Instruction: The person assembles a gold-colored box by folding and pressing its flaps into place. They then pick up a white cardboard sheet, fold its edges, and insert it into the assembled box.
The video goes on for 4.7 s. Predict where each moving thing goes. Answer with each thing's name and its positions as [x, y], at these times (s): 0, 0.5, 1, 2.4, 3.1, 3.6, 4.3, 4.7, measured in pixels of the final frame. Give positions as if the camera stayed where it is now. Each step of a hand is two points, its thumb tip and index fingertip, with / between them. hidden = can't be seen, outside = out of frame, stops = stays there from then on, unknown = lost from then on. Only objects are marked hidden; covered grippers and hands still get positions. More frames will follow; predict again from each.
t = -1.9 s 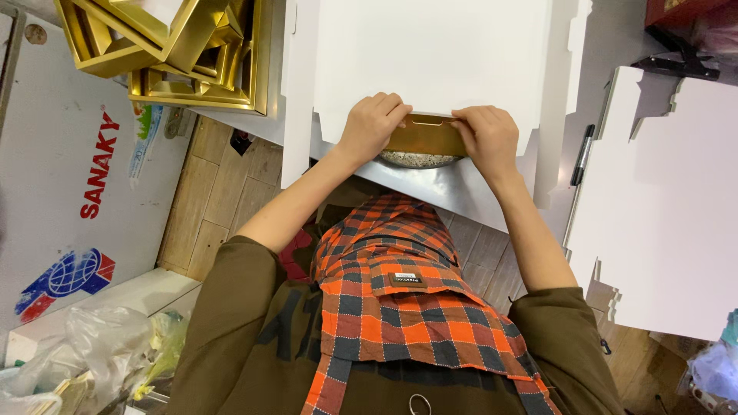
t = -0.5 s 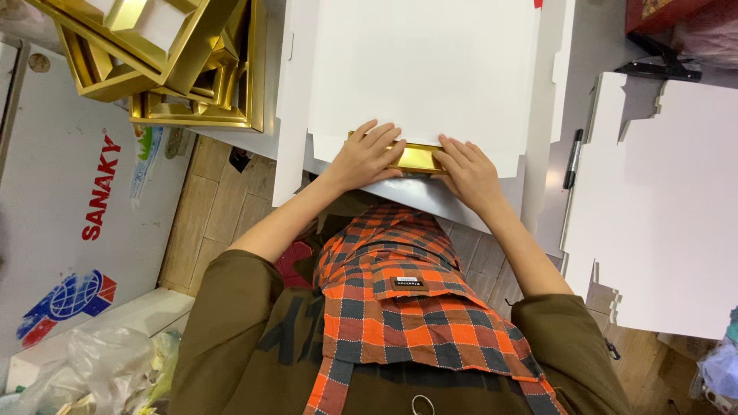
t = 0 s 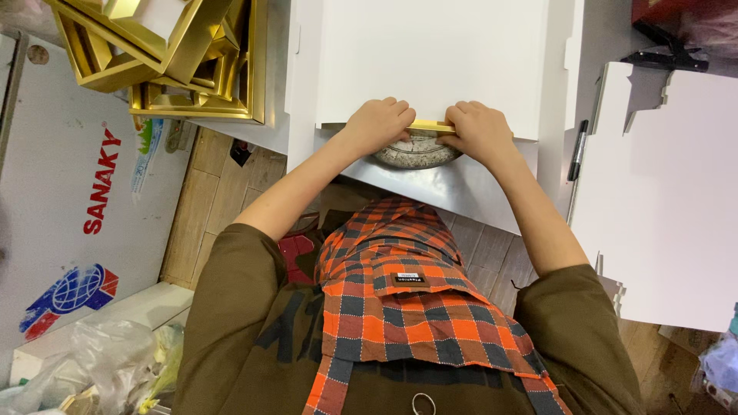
gold and white cardboard box blank: [431, 40] [429, 47] [433, 40] [465, 34] [511, 101] [449, 116] [473, 85] [475, 64]
left hand: [407, 140]/[403, 121] [408, 134]/[403, 123] [425, 124]/[427, 78] [414, 83]/[411, 67] [406, 82]/[431, 61] [390, 196]/[431, 151] [361, 122]/[398, 111] [376, 106]/[388, 96]
right hand: [440, 140]/[454, 126] [436, 143]/[454, 131] [428, 118]/[450, 93] [423, 95]/[431, 86] [436, 104]/[444, 83] [442, 132]/[441, 101] [476, 207]/[477, 167] [502, 166]/[505, 153]

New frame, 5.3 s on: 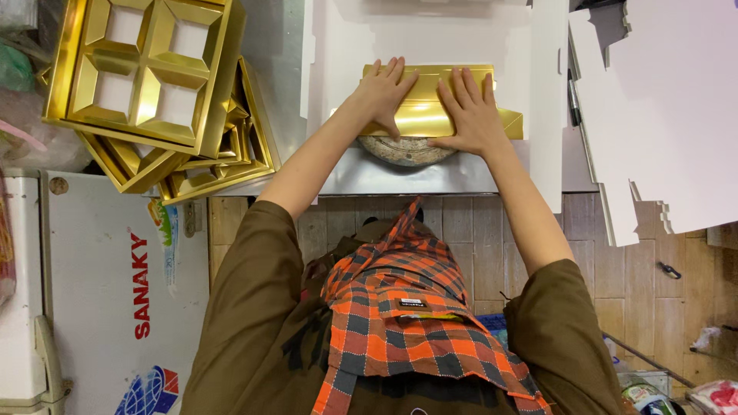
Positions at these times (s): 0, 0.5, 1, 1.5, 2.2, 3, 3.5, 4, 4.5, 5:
gold and white cardboard box blank: [432, 67] [435, 70] [448, 75] [429, 57] [430, 59] [418, 49] [420, 47] [419, 47] [419, 44] [414, 42]
left hand: [391, 139]/[412, 73] [401, 139]/[414, 80] [402, 149]/[414, 127] [413, 154]/[409, 122] [421, 159]/[412, 126] [409, 138]/[408, 97] [408, 136]/[404, 111] [412, 136]/[405, 115] [411, 111]/[400, 87] [418, 104]/[402, 96]
right hand: [430, 143]/[443, 83] [431, 139]/[451, 88] [438, 177]/[451, 143] [449, 149]/[449, 116] [453, 152]/[453, 122] [450, 135]/[452, 89] [448, 128]/[450, 106] [449, 133]/[453, 104] [445, 104]/[460, 81] [448, 99]/[456, 87]

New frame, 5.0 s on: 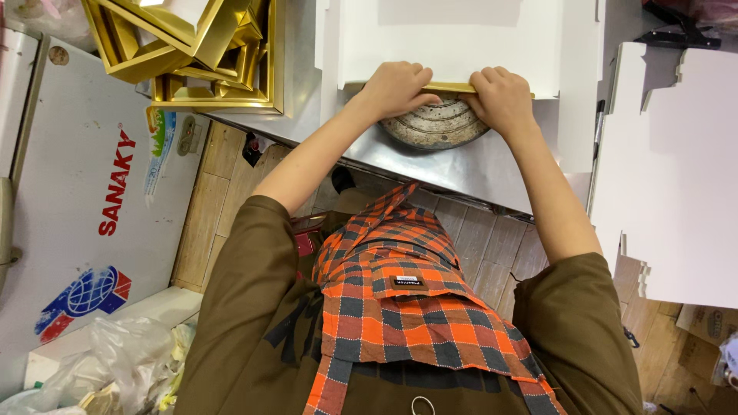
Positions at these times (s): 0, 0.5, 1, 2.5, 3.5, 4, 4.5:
gold and white cardboard box blank: [450, 25] [445, 32] [431, 46] [438, 59] [451, 87] [433, 90] [420, 73]
left hand: [434, 92]/[421, 79] [336, 56]/[327, 47] [344, 72]/[329, 51] [346, 85]/[333, 35] [375, 95]/[366, 43] [386, 105]/[364, 54] [334, 129]/[351, 126]
right hand: [465, 98]/[476, 88] [454, 130]/[464, 93] [460, 179]/[459, 155] outside [582, 64]/[611, 26] [502, 144]/[525, 124] [469, 140]/[484, 127]

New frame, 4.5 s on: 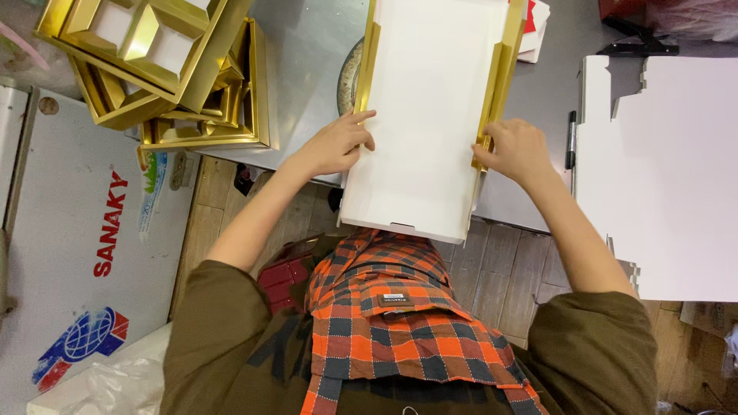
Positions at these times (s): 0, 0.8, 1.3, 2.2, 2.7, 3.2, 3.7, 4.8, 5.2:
gold and white cardboard box blank: [427, 92] [418, 91] [419, 86] [419, 91] [416, 88] [419, 88] [418, 90] [410, 124] [416, 129]
left hand: [350, 151]/[365, 147] [353, 137]/[352, 116] [387, 134]/[393, 98] [386, 144]/[408, 137] [358, 188]/[347, 175] [345, 163]/[350, 165] [341, 156]/[340, 155] [396, 128]/[397, 102] [327, 63]/[320, 46]
right hand: [477, 150]/[490, 137] [479, 138]/[478, 131] [442, 134]/[451, 137] [427, 143]/[429, 139] [429, 142]/[435, 140] [546, 136]/[552, 129] [483, 194]/[495, 175] [496, 137]/[527, 113] [499, 137]/[528, 111]

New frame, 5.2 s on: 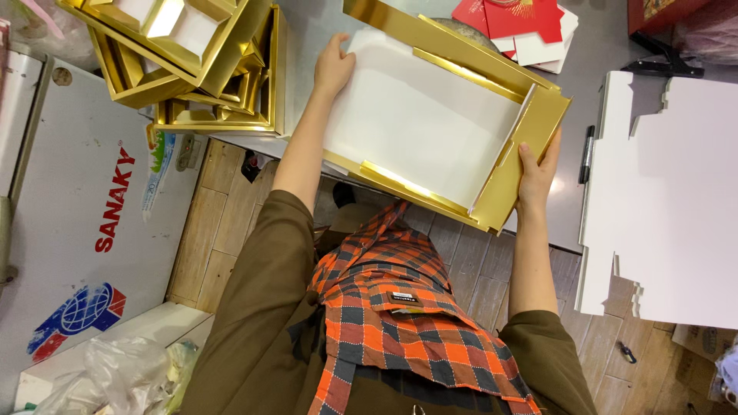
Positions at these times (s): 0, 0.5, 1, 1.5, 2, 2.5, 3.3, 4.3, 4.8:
gold and white cardboard box blank: [436, 129] [435, 124] [428, 122] [422, 119] [408, 121] [418, 134] [436, 135] [442, 127] [440, 127]
left hand: [351, 54]/[345, 36] [325, 176]/[341, 148] [474, 156]/[472, 123] [500, 127]/[510, 138] [502, 129]/[495, 114] [503, 55]/[534, 45] outside outside [428, 2]/outside
right hand: [521, 145]/[553, 120] [524, 142]/[554, 116] [523, 142]/[555, 114] [496, 132]/[547, 105] [501, 138]/[545, 101] [512, 113]/[539, 62] [549, 71]/[545, 64] [539, 43]/[534, 32] [537, 45]/[532, 33]

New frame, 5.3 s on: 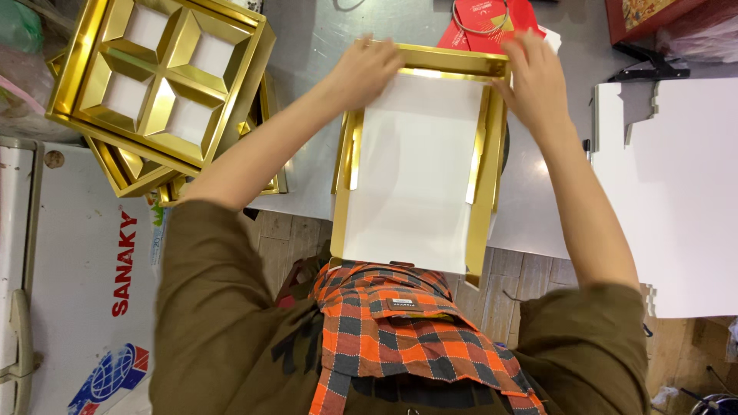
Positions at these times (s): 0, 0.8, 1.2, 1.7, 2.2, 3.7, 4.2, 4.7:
gold and white cardboard box blank: [417, 156] [404, 130] [394, 129] [395, 118] [393, 117] [399, 124] stops
left hand: [387, 73]/[397, 59] [357, 161]/[356, 150] [356, 166]/[381, 141] [363, 167]/[387, 152] [367, 163]/[381, 143] [396, 171]/[400, 148] [393, 184]/[391, 181] [313, 211]/[315, 204]
right hand: [496, 84]/[506, 57] [433, 171]/[437, 163] [418, 153]/[425, 152] [410, 159]/[421, 155] [415, 163]/[419, 157] [416, 178]/[400, 153] [411, 187]/[412, 179] [406, 187]/[412, 181]

